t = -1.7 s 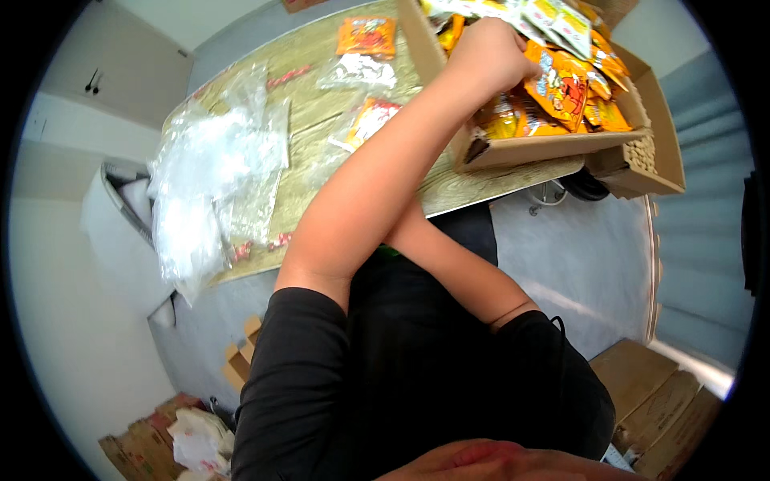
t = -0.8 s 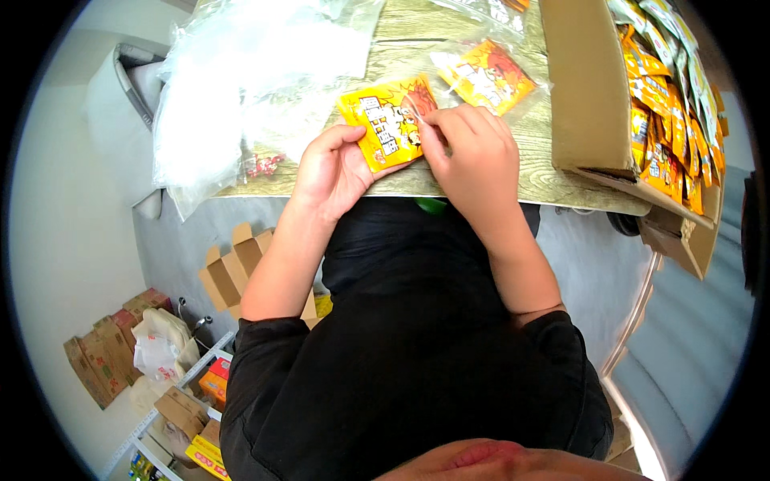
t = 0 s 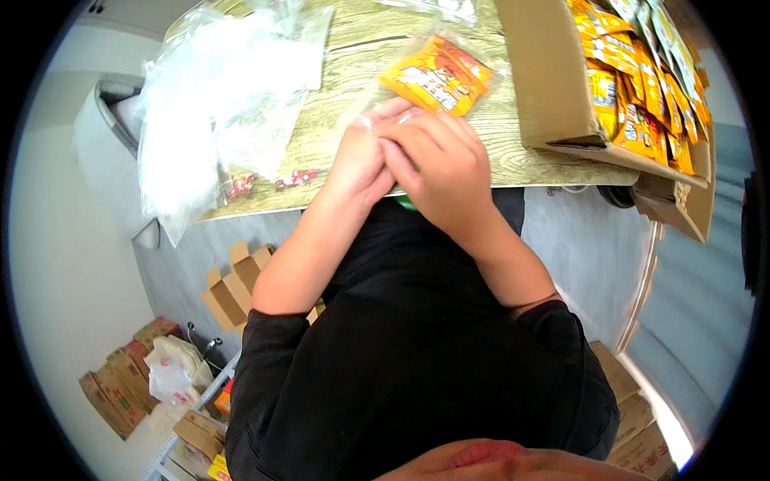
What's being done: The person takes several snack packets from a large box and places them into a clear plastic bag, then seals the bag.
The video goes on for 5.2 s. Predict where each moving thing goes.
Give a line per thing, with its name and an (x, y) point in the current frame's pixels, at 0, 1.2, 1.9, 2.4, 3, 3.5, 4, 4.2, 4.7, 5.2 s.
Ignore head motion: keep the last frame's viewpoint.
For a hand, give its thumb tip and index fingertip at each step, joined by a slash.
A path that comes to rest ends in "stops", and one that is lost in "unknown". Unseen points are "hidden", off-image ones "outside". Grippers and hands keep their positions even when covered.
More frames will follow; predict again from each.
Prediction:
clear zip plastic bag: (427, 83) (419, 45) (433, 82) (410, 85) (419, 89) (433, 87) (447, 115) (443, 99) (419, 88) (409, 93)
orange snack packet: hidden (615, 47) (318, 136) (356, 135) (429, 89) (435, 91) stops
orange snack packet: hidden hidden hidden hidden hidden (641, 135) (642, 127) (609, 83) (309, 184) (324, 140)
left hand: (404, 112)/(420, 100) (589, 48)/(583, 31) (267, 140)/(283, 126) (335, 156)/(341, 124) (390, 137)/(400, 124) (328, 109)/(337, 117) (603, 94)/(606, 94) (538, 16)/outside (278, 168)/(275, 156) (300, 139)/(306, 119)
right hand: (389, 146)/(392, 136) (385, 146)/(392, 111) (404, 126)/(415, 126) (384, 134)/(387, 129) (382, 156)/(380, 145) (390, 155)/(391, 142) (395, 165)/(392, 154) (391, 164)/(392, 154) (381, 141)/(384, 134) (364, 140)/(371, 136)

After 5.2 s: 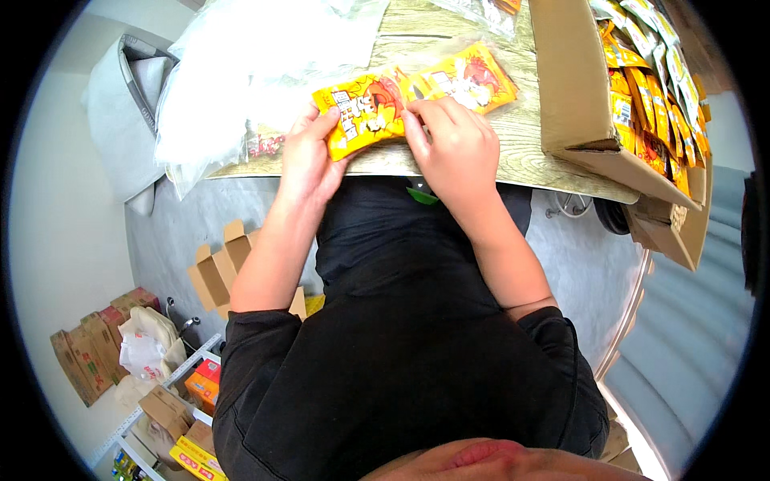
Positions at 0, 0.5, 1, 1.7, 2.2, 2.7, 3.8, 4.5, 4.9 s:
clear zip plastic bag: (457, 83) (458, 86) (465, 87) (493, 83) (446, 64) (446, 85) (457, 100) (467, 98) (482, 102)
orange snack packet: (365, 113) (449, 87) (474, 79) (500, 77) (453, 60) (453, 81) (456, 96) (462, 96) (474, 94)
orange snack packet: hidden hidden hidden (478, 80) (427, 93) (436, 117) (448, 123) (455, 119) (462, 124)
left hand: (339, 108)/(347, 92) (406, 112)/(424, 107) (359, 121)/(386, 96) (423, 46)/(433, 36) (366, 11)/outside (380, 49)/(372, 36) (402, 79)/(409, 67) (418, 77)/(430, 65) (431, 72)/(447, 63)
right hand: (407, 117)/(415, 114) (415, 129)/(422, 123) (421, 164)/(413, 130) (488, 136)/(488, 123) (527, 69)/(546, 36) (515, 73)/(522, 33) (491, 96)/(500, 36) (486, 95)/(498, 46) (484, 95)/(507, 43)

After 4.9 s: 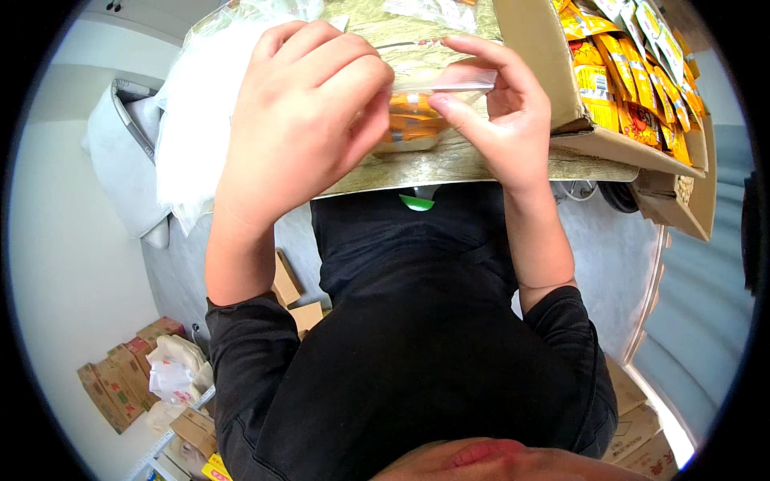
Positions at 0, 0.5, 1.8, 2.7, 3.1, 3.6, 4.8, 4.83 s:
clear zip plastic bag: (415, 113) (427, 118) (390, 49) outside stops
orange snack packet: (413, 105) (434, 111) (399, 32) outside stops
orange snack packet: (409, 136) (423, 140) (384, 82) hidden hidden hidden hidden hidden
clear zip plastic bag: hidden hidden hidden (312, 57) (318, 69) (323, 97) (454, 55) (461, 55)
left hand: (368, 93)/(375, 82) (381, 91)/(392, 78) outside (328, 66)/(307, 40) (309, 86)/(307, 74) (291, 163)/(298, 143) (435, 122)/(422, 91) (434, 124)/(423, 93)
right hand: (431, 101)/(444, 41) (452, 103)/(463, 51) (492, 26)/outside (367, 184)/(340, 152) (375, 145)/(361, 121) (360, 82)/(365, 67) (429, 111)/(449, 84) (430, 110)/(448, 85)

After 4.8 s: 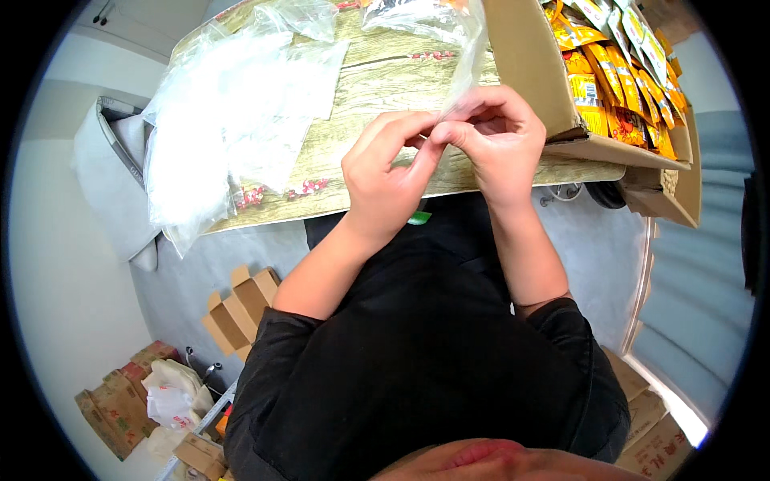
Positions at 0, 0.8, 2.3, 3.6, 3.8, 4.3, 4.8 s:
clear zip plastic bag: (464, 70) (407, 83) (393, 58) (417, 92) (420, 96) (412, 107) (414, 113)
orange snack packet: hidden hidden (616, 91) (339, 182) (332, 160) (389, 130) (422, 113)
left hand: (437, 138)/(428, 108) (395, 123)/(398, 118) (602, 72)/(598, 67) (327, 173)/(341, 167) (312, 163)/(332, 149) (373, 151)/(392, 134) (394, 123)/(412, 113)
right hand: (436, 125)/(453, 100) (414, 155)/(403, 109) (410, 152)/(399, 132) (398, 134)/(398, 117) (392, 143)/(394, 132) (396, 159)/(404, 152) (401, 179)/(408, 166)

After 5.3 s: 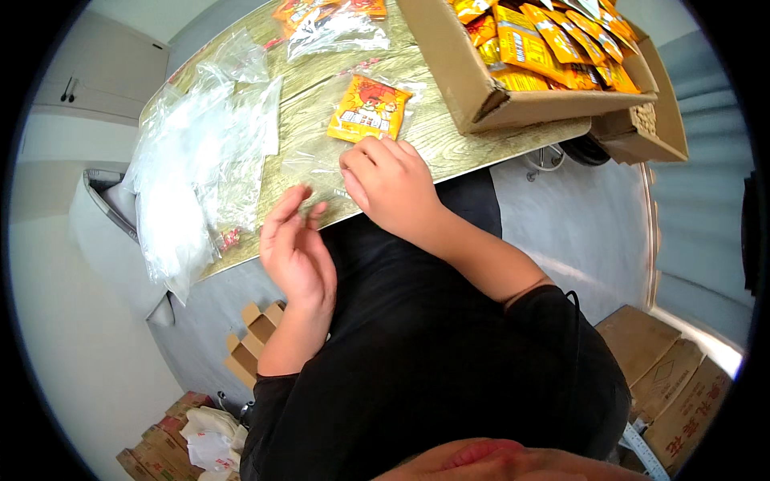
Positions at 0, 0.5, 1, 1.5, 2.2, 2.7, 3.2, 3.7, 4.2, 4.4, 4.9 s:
clear zip plastic bag: (359, 124) (350, 91) (363, 118) (359, 119) (358, 117) (354, 117) (343, 122) (349, 121) (371, 103) (374, 105) (365, 69)
orange snack packet: hidden (526, 48) (363, 21) (257, 188) (306, 168) (338, 136) (336, 132) (351, 120) (380, 87) (393, 94) (393, 94)
left hand: (307, 210)/(308, 184) (497, 23)/(492, 17) (283, 44)/(288, 30) (244, 209)/(231, 198) (292, 182)/(293, 162) (323, 158)/(333, 144) (313, 155)/(324, 138) (328, 144)/(334, 137) (347, 126)/(360, 108) (305, 164)/(316, 147) (566, 33)/(571, 30)
right hand: (352, 177)/(353, 169) (344, 179)/(344, 164) (354, 170)/(357, 161) (344, 165)/(352, 159) (336, 174)/(339, 168) (336, 179)/(334, 167) (351, 178)/(350, 165) (356, 184)/(358, 177) (354, 172)/(354, 158) (342, 178)/(331, 153) (326, 167)/(324, 133)

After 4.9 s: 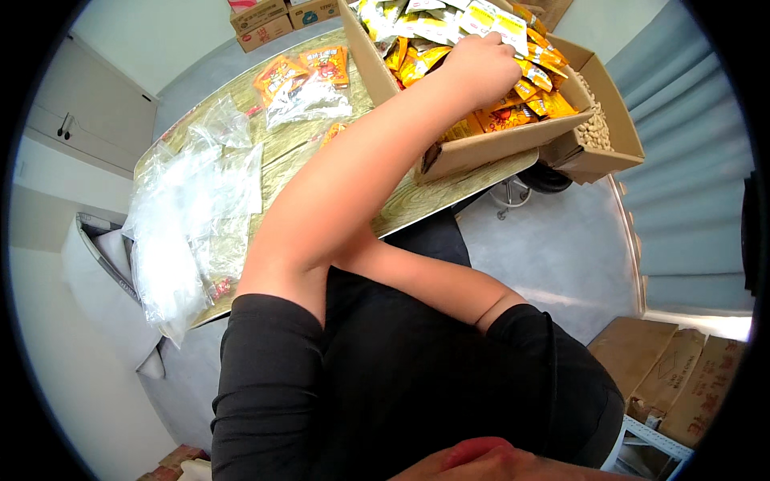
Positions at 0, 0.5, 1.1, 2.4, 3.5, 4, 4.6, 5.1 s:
clear zip plastic bag: (330, 136) (353, 169) (328, 168) (321, 175) (338, 172) (312, 176) (307, 185) (320, 176)
orange snack packet: (517, 82) (302, 153) (302, 212) (328, 164) (334, 164) (334, 164) hidden hidden
orange snack packet: hidden hidden hidden hidden (449, 50) (287, 256) (310, 185) (328, 163)
left hand: (498, 76)/(503, 71) (244, 155)/(265, 137) (273, 225)/(279, 205) (310, 206)/(324, 205) (412, 24)/(415, 30) (260, 264)/(269, 252) (296, 216)/(307, 196) (321, 195)/(331, 179)
right hand: (302, 224)/(299, 194) (308, 214)/(314, 208) (311, 213)/(318, 207) (312, 228)/(310, 216) (316, 231)/(313, 226) (311, 214)/(315, 209) (312, 227)/(312, 219) (315, 226)/(317, 218)

